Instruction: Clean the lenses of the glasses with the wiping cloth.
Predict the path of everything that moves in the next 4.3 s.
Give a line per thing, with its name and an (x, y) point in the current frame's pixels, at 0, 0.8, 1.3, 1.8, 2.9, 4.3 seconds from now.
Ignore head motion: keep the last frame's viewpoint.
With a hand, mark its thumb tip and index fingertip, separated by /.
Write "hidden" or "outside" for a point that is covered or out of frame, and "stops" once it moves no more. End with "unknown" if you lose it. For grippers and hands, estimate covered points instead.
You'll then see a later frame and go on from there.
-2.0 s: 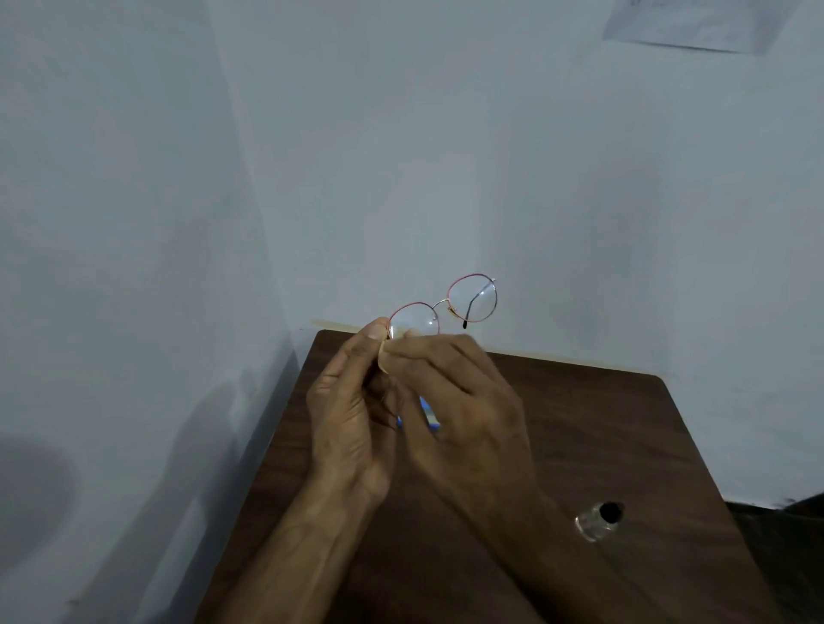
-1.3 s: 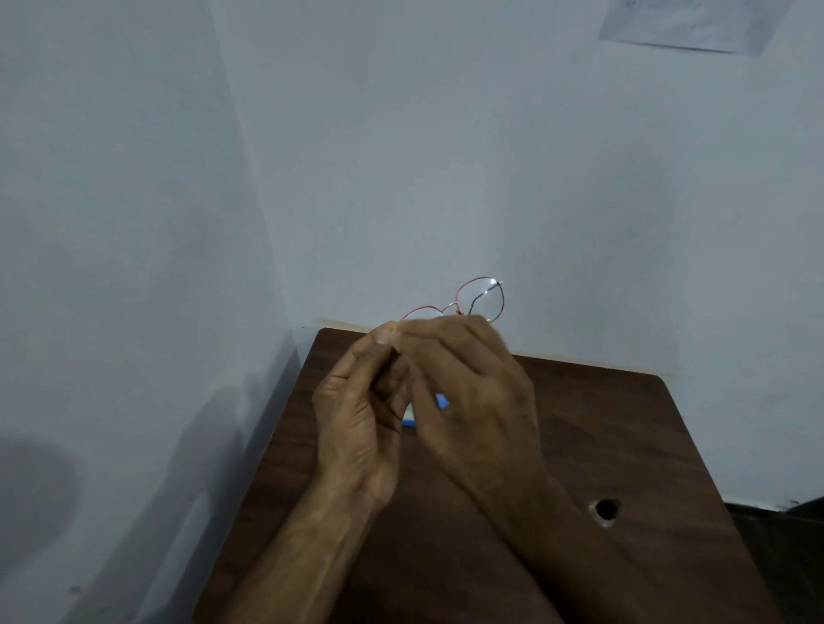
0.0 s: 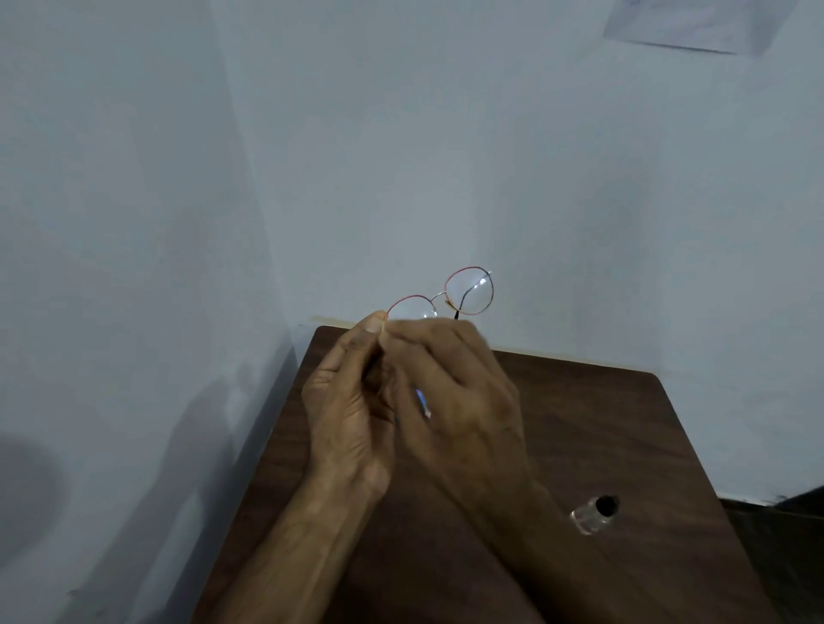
thin wire-frame glasses: (439, 296) (452, 312) (446, 310) (449, 309) (466, 314) (446, 322)
small yellow wiping cloth: (385, 332) (486, 287) (489, 309) (493, 312) (453, 325) (444, 336)
left hand: (382, 329)/(390, 319) (389, 336)/(393, 323) (388, 337)/(394, 325) (388, 338)/(394, 327) (404, 346)/(408, 334) (384, 349)/(388, 338)
right hand: (418, 351)/(406, 333) (510, 298)/(499, 283) (504, 322)/(495, 309) (507, 327)/(498, 313) (470, 337)/(458, 319) (466, 339)/(458, 325)

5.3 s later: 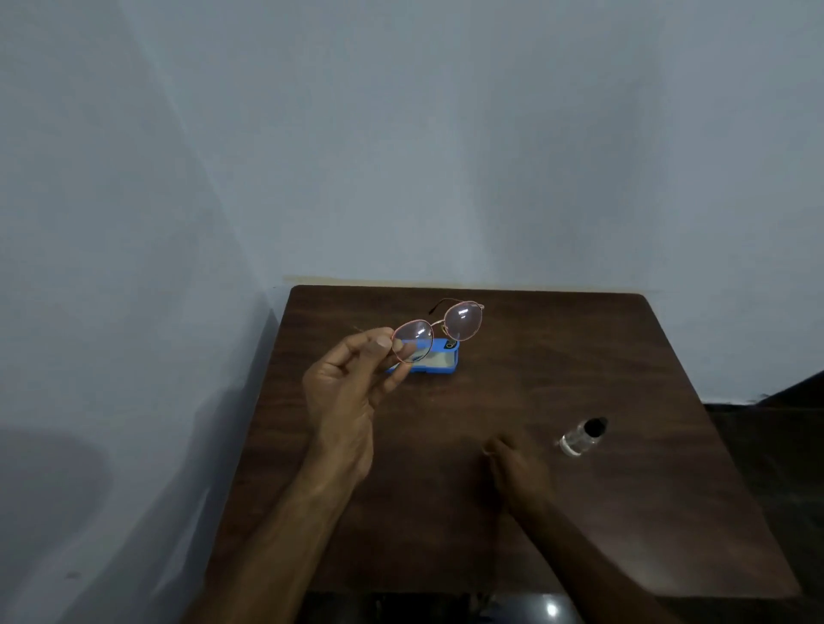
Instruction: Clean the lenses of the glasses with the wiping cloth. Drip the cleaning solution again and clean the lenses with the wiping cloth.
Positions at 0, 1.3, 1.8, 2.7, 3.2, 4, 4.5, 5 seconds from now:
thin wire-frame glasses: (438, 324) (465, 348) (476, 363) (444, 337) (433, 343) stops
clear spray bottle with black top: (582, 437) (582, 437) (592, 435) (526, 382) (501, 372) (503, 390) (459, 383) (565, 411)
left hand: (385, 341)/(390, 333) (415, 343)/(412, 332) (431, 360)/(423, 348) (400, 341)/(391, 326) (384, 348)/(375, 333) (386, 352)/(375, 336) (394, 357)/(381, 339) (392, 357)/(382, 338)
right hand: (491, 457)/(491, 462) (567, 349)/(582, 314) (567, 439)/(605, 409) (490, 382)/(497, 306) (476, 376)/(473, 320) (478, 387)/(473, 324) (442, 382)/(436, 325) (537, 410)/(550, 384)

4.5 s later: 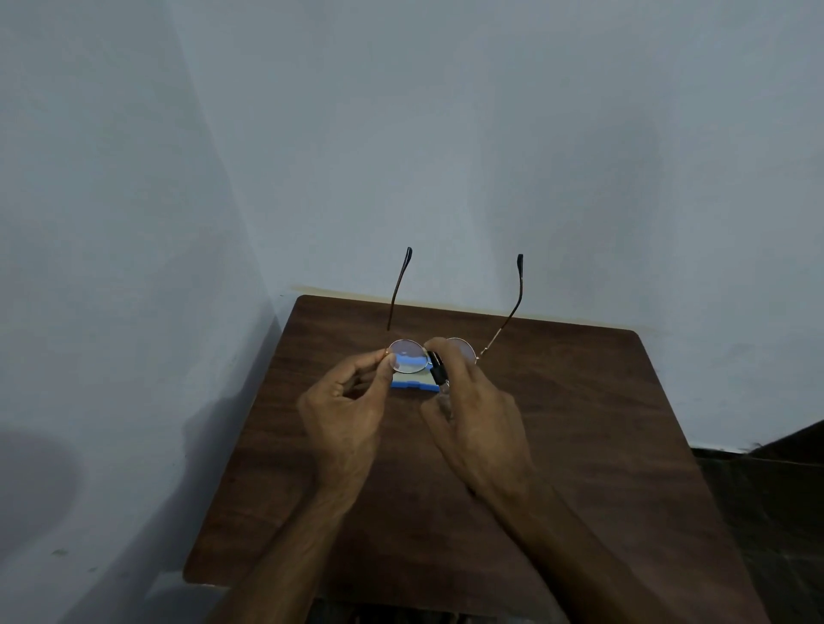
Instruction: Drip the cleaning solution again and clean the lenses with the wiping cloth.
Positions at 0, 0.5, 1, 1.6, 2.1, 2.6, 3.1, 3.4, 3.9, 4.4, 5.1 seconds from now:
thin wire-frame glasses: (433, 356) (427, 358) (441, 376) (443, 383) (434, 379) (431, 367) (422, 366) (419, 363) (419, 364) (419, 356) (412, 346)
small yellow wiping cloth: (480, 480) (480, 480) (480, 480) (480, 480) (461, 454) (448, 357) (440, 364) (430, 363) (433, 363) (446, 365) (438, 357)
clear spray bottle with black top: (442, 386) (542, 427) (553, 448) (545, 448) stops
left hand: (387, 365)/(377, 347) (386, 365)/(378, 347) (401, 378)/(393, 362) (402, 385)/(394, 371) (392, 382)/(383, 366) (391, 370)/(385, 354) (385, 370)/(377, 353) (383, 367)/(373, 351) (383, 366)/(373, 351) (384, 358)/(374, 343) (373, 346)/(364, 331)
right hand: (431, 393)/(429, 339) (521, 430)/(534, 406) (532, 445)/(554, 434) (517, 496)/(534, 490) (462, 453)/(458, 454) (458, 367)/(458, 361) (451, 372)/(452, 374) (440, 373)/(441, 370) (444, 374)/(443, 377) (453, 372)/(452, 377) (441, 367)/(440, 363)

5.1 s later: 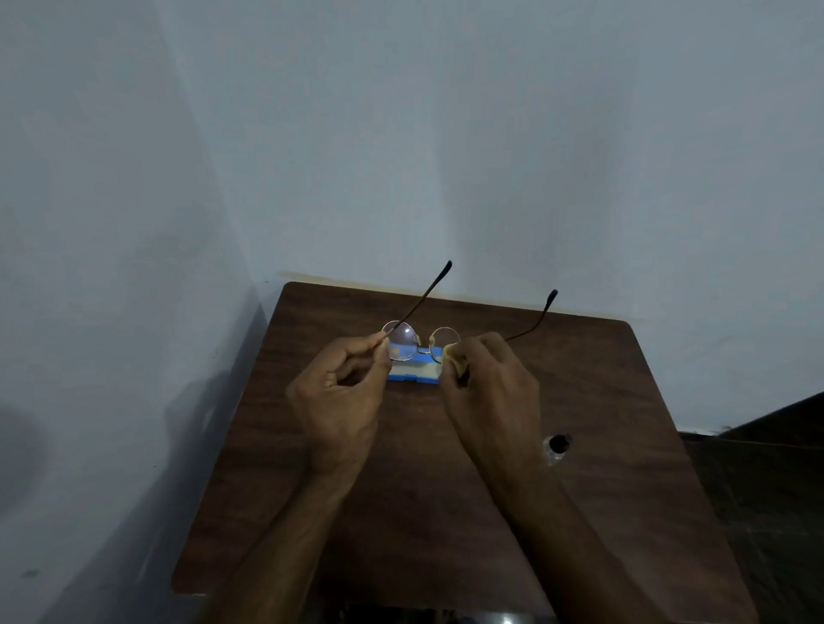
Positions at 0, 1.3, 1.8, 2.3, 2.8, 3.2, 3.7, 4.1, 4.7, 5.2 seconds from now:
thin wire-frame glasses: (425, 346) (432, 342) (428, 344) (426, 346) (423, 342) (420, 339) (427, 340) (431, 328) stops
small yellow wiping cloth: (453, 358) (412, 351) (397, 345) (405, 354) (407, 343) (391, 335) (425, 355) (438, 341) (445, 321) (450, 308)
left hand: (383, 346)/(373, 330) (399, 363)/(390, 345) (393, 371)/(382, 349) (392, 364)/(381, 343) (387, 361)/(376, 341) (384, 361)/(373, 340) (385, 355)/(372, 335) (390, 348)/(376, 329) stops
right hand: (454, 367)/(454, 364) (415, 354)/(405, 350) (402, 353)/(393, 345) (409, 354)/(400, 347) (407, 348)/(403, 349) (395, 336)/(386, 331) (425, 366)/(427, 360) (433, 365)/(438, 350) (449, 331)/(454, 324) (459, 317)/(462, 315)

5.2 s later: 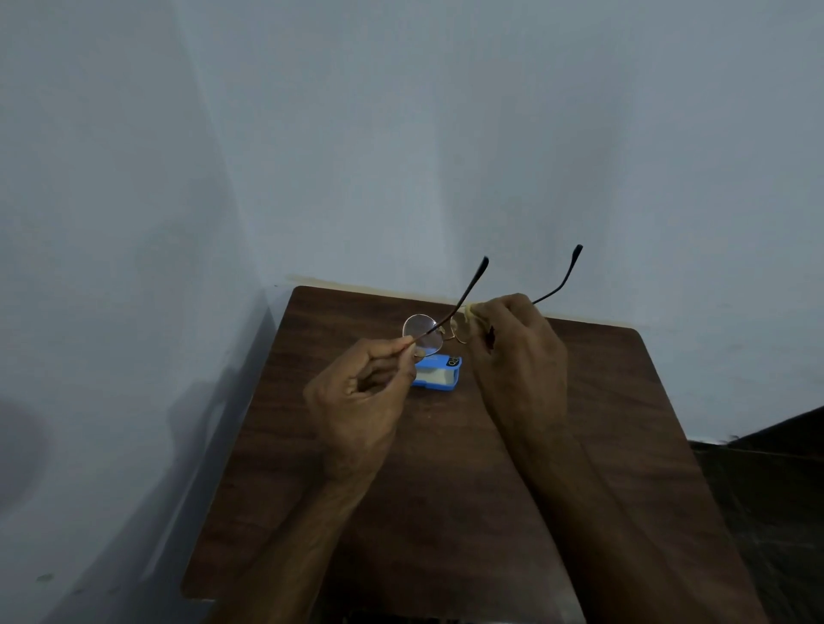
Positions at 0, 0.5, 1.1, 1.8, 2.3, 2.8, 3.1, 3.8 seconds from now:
thin wire-frame glasses: (448, 332) (445, 328) (447, 342) (450, 337) (458, 345) (463, 351) (465, 349) (475, 345)
small yellow wiping cloth: (466, 316) (460, 321) (464, 314) (461, 346) (431, 326) (446, 339) (449, 359) (452, 357)
left hand: (410, 355)/(397, 333) (405, 351)/(393, 330) (410, 358)/(407, 344) (414, 355)/(405, 337) (427, 363)/(420, 348) (429, 371)/(422, 354) (428, 368)/(420, 347) (435, 373)/(423, 352)
right hand: (475, 326)/(478, 324) (466, 335)/(469, 332) (473, 329)/(468, 318) (467, 360)/(466, 354) (439, 333)/(435, 327) (448, 349)/(450, 338) (446, 372)/(450, 359) (456, 374)/(455, 362)

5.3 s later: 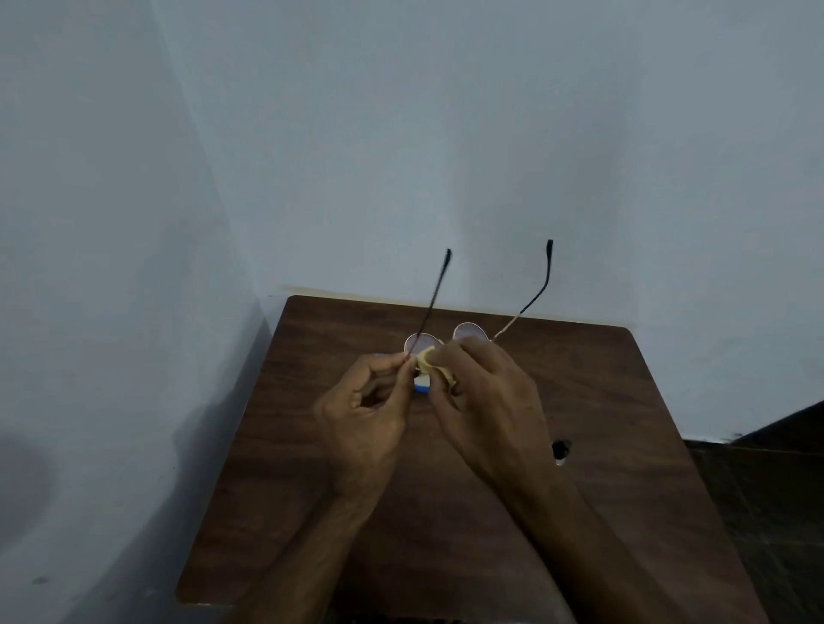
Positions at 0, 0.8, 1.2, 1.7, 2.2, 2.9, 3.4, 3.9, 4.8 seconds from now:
thin wire-frame glasses: (449, 345) (453, 344) (447, 341) (444, 326) (453, 325) (454, 323) (448, 322) (456, 340) (459, 360)
small yellow wiping cloth: (433, 363) (473, 325) (471, 334) (452, 336) (462, 340) (466, 334) (467, 335) (481, 323) (462, 337)
left hand: (410, 370)/(399, 352) (414, 369)/(401, 353) (409, 360)/(397, 345) (409, 353)/(397, 340) (414, 355)/(403, 345) (415, 358)/(402, 348) (408, 357)/(399, 351) (418, 365)/(409, 350) (421, 381)/(421, 375)
right hand: (439, 377)/(435, 364) (481, 342)/(480, 337) (476, 358)/(476, 345) (456, 355)/(455, 346) (473, 343)/(475, 334) (479, 333)/(477, 328) (480, 330)/(475, 325) (488, 334)/(491, 331) (480, 350)/(471, 336)

